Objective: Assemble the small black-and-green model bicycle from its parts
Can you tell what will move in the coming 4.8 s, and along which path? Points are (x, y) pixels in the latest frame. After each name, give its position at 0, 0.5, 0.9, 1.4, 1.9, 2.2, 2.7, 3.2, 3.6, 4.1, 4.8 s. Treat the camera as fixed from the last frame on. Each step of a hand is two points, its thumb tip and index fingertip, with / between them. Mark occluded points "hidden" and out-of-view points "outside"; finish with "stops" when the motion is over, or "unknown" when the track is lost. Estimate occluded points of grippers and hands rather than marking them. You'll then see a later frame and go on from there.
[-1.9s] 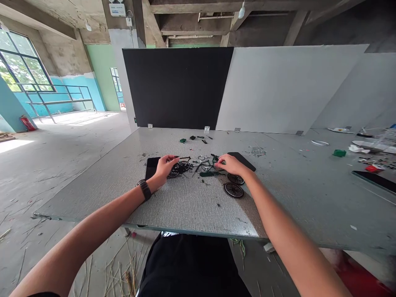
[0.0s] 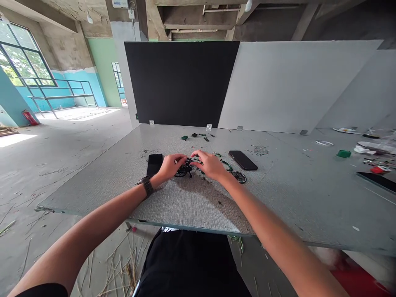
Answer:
right hand: (190, 162)/(191, 158) (201, 150)/(197, 158) (192, 161)/(191, 159) (200, 150)/(199, 157) (194, 162)/(191, 162) (193, 164)/(190, 157) (194, 162)/(193, 156) (194, 162)/(193, 157) (194, 161)/(196, 159) (194, 161)/(197, 158) (194, 161)/(193, 160)

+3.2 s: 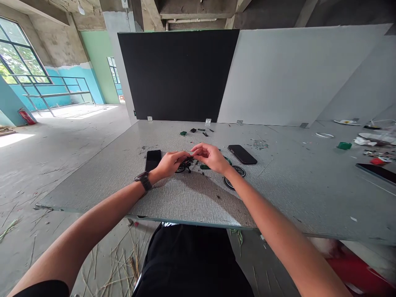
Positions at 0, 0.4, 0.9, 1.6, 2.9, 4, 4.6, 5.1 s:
left hand: (184, 159)/(191, 158) (185, 159)/(192, 157) (182, 159)/(191, 157) (181, 155)/(190, 156) (180, 156)/(190, 157) (191, 159)/(191, 155) stops

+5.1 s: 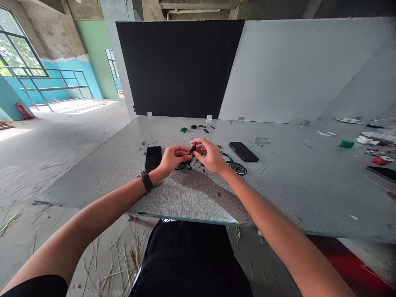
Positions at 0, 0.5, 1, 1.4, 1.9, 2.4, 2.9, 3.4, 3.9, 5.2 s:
small black bicycle handlebar piece: (192, 149) (193, 149) (194, 149) (194, 149) (193, 151) (192, 154) (192, 156) (192, 152) (188, 156) (187, 155)
left hand: (193, 157)/(190, 151) (193, 157)/(191, 151) (192, 153)/(191, 150) (192, 154)/(191, 151) (191, 159)/(193, 152) (189, 164)/(195, 151) (190, 164)/(197, 149) (188, 164)/(190, 152) (189, 151)/(189, 155) (187, 149)/(188, 150)
right hand: (195, 153)/(191, 145) (195, 154)/(189, 143) (193, 154)/(191, 146) (194, 153)/(194, 149) (193, 156)/(193, 148) (194, 152)/(189, 147) (193, 156)/(190, 148) (193, 160)/(190, 154) (190, 161)/(188, 154) (188, 160)/(189, 156)

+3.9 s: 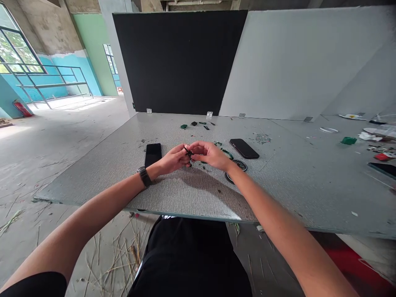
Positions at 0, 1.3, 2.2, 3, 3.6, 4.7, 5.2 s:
left hand: (190, 148)/(189, 152) (187, 145)/(188, 146) (186, 145)/(179, 148) stops
right hand: (191, 158)/(188, 151) (188, 157)/(189, 153) (207, 149)/(204, 149) (202, 156)/(195, 157) (202, 155)/(199, 157) (198, 153)/(194, 155) (202, 161)/(196, 164)

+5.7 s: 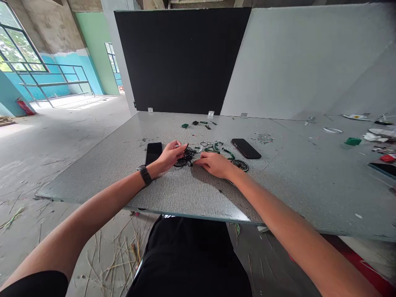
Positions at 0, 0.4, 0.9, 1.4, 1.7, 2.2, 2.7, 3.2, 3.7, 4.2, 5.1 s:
right hand: (202, 164)/(192, 166) (201, 164)/(192, 166) (201, 163)/(192, 166) (201, 164)/(193, 166) (200, 160)/(194, 161) (196, 150)/(191, 150) (195, 152)/(191, 152) (196, 153)/(195, 152) stops

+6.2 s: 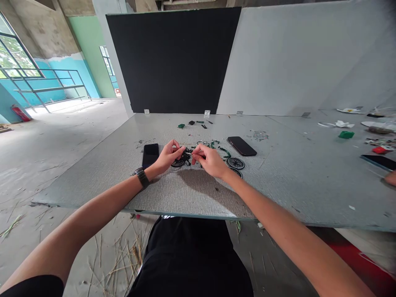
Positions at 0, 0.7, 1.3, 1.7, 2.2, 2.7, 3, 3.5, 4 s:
small black bicycle handlebar piece: (184, 151) (181, 142) (184, 145) (187, 152) (187, 154) (191, 152) (193, 152) (191, 152) (189, 152)
left hand: (186, 147)/(179, 150) (183, 146)/(180, 146) (188, 149)/(183, 150) (191, 156)/(190, 155) (193, 157)/(191, 156) (192, 164)/(191, 157) (191, 164)/(193, 155) (191, 165)/(190, 157) (191, 163)/(191, 146)
right hand: (192, 156)/(194, 157) (207, 154)/(206, 153) (195, 157)/(196, 151) (190, 156)/(187, 152) (191, 153)/(191, 154) (192, 151)/(193, 152) (196, 147)/(196, 151) (193, 150)/(195, 155) (195, 152)/(195, 153)

